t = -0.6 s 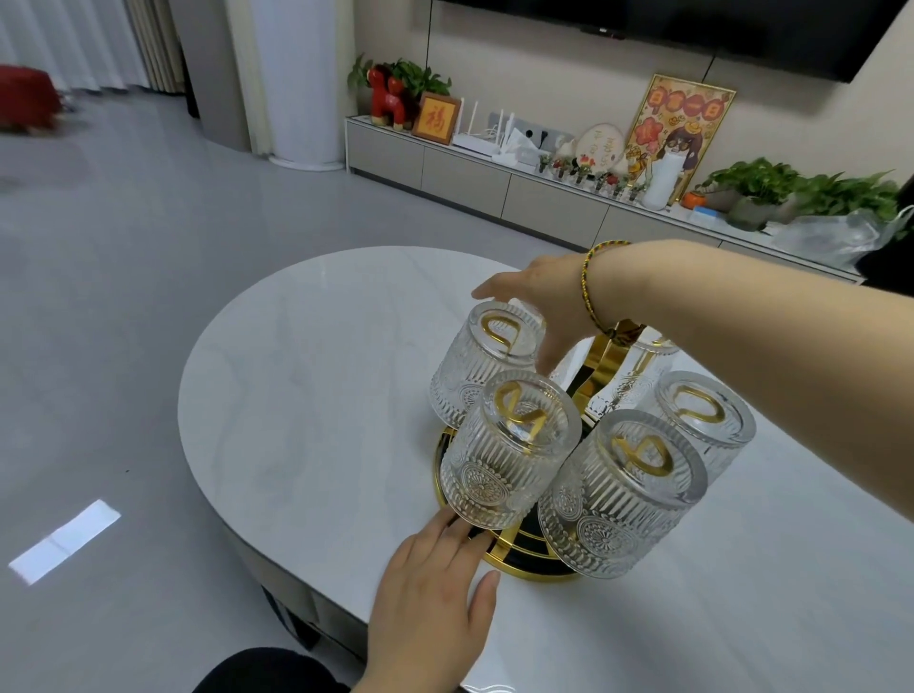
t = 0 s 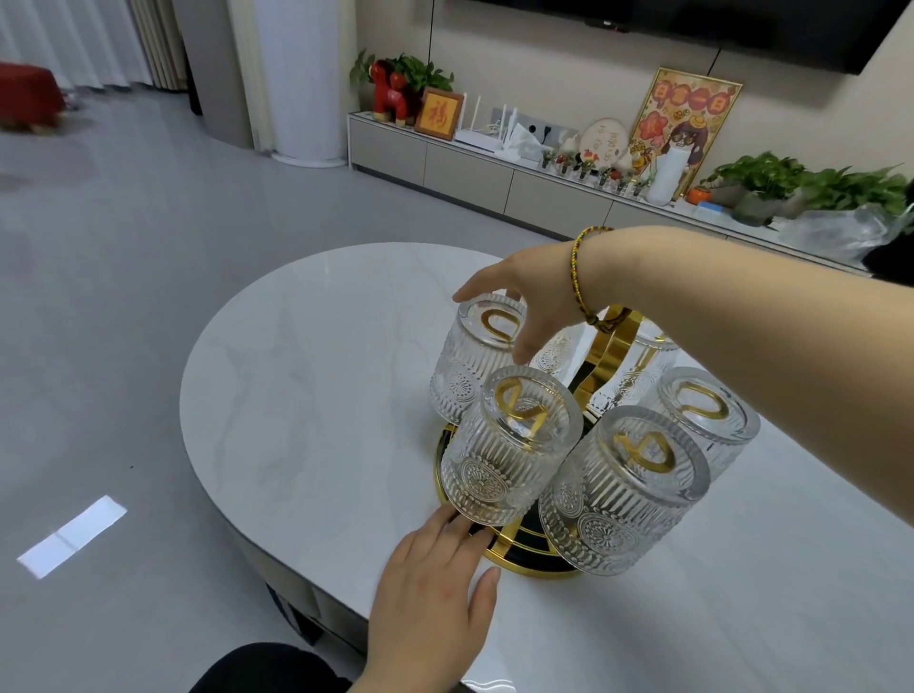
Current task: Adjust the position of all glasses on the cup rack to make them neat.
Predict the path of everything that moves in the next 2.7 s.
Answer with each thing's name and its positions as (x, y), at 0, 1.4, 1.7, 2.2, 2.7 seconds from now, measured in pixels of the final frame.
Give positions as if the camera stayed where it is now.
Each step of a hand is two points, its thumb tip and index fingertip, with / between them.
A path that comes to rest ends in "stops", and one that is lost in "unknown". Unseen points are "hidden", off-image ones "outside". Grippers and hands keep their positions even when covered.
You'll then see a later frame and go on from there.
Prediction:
ribbed clear drinking glass: (508, 444) (495, 438) (492, 438) (497, 443) (515, 467)
left hand: (496, 569)/(496, 529) (494, 567)/(495, 538) (494, 567)/(495, 537) (496, 572)/(498, 543) (497, 576)/(491, 551)
right hand: (503, 363)/(457, 281) (493, 454)/(492, 355) (491, 450)/(481, 344) (493, 460)/(476, 334) (714, 422)/(696, 391)

